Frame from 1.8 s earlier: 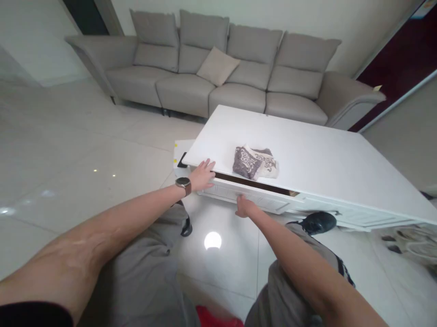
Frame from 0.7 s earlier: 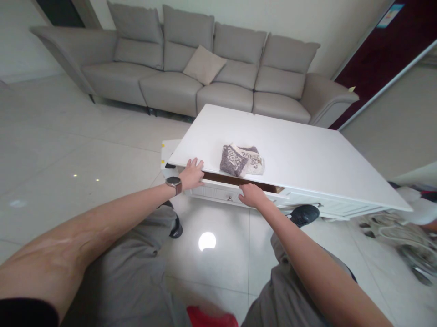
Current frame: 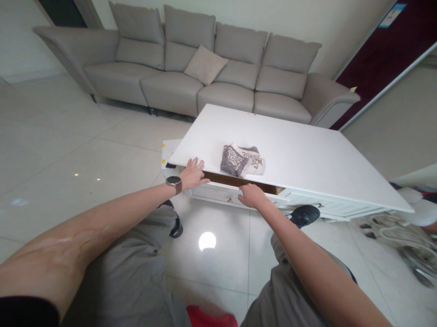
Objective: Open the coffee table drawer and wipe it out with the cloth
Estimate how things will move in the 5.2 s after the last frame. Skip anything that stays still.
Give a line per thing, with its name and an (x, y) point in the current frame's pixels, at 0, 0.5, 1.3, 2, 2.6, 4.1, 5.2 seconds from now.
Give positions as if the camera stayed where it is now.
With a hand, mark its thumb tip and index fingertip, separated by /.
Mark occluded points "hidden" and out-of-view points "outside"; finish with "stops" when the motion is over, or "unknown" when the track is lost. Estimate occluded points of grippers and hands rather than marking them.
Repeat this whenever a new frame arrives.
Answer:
white-fronted wooden drawer: (234, 189) (234, 189) (233, 190) (233, 190) (232, 191) (229, 199) (228, 204)
left hand: (209, 181)/(200, 182) (207, 179)/(200, 182) (207, 180)/(200, 181) (207, 179)/(200, 181) (209, 185)/(204, 185) (202, 208)/(202, 206) (200, 223)/(199, 216)
right hand: (240, 195)/(242, 194) (240, 195)/(242, 193) (241, 195)/(242, 192) (240, 195)/(242, 193) (240, 195)/(242, 194) (240, 215)/(238, 211) (240, 227)/(239, 223)

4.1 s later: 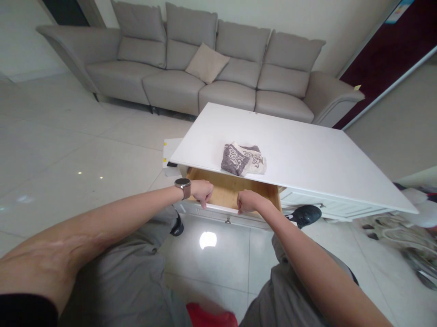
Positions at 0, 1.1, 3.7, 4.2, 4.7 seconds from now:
white-fronted wooden drawer: (230, 198) (229, 203) hidden (225, 217) (224, 220)
purple and white patterned cloth: (243, 159) (243, 159) (227, 169) (224, 189) (225, 192)
left hand: (203, 207)/(203, 204) (201, 222)/(200, 215) unknown
right hand: (241, 214)/(239, 210) (241, 227)/(240, 222) (236, 180)/(223, 171) (225, 199)/(219, 187) (221, 204)/(219, 189)

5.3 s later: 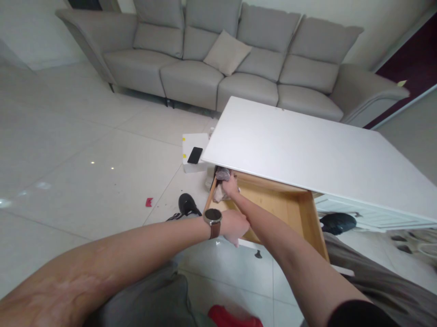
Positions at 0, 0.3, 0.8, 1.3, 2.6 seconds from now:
purple and white patterned cloth: (223, 183) (237, 185) (285, 201) (279, 205) (280, 206)
right hand: (223, 181)/(224, 170) (245, 192)/(238, 182) (289, 205)/(285, 196) (277, 214)/(271, 202) (273, 215)/(271, 201)

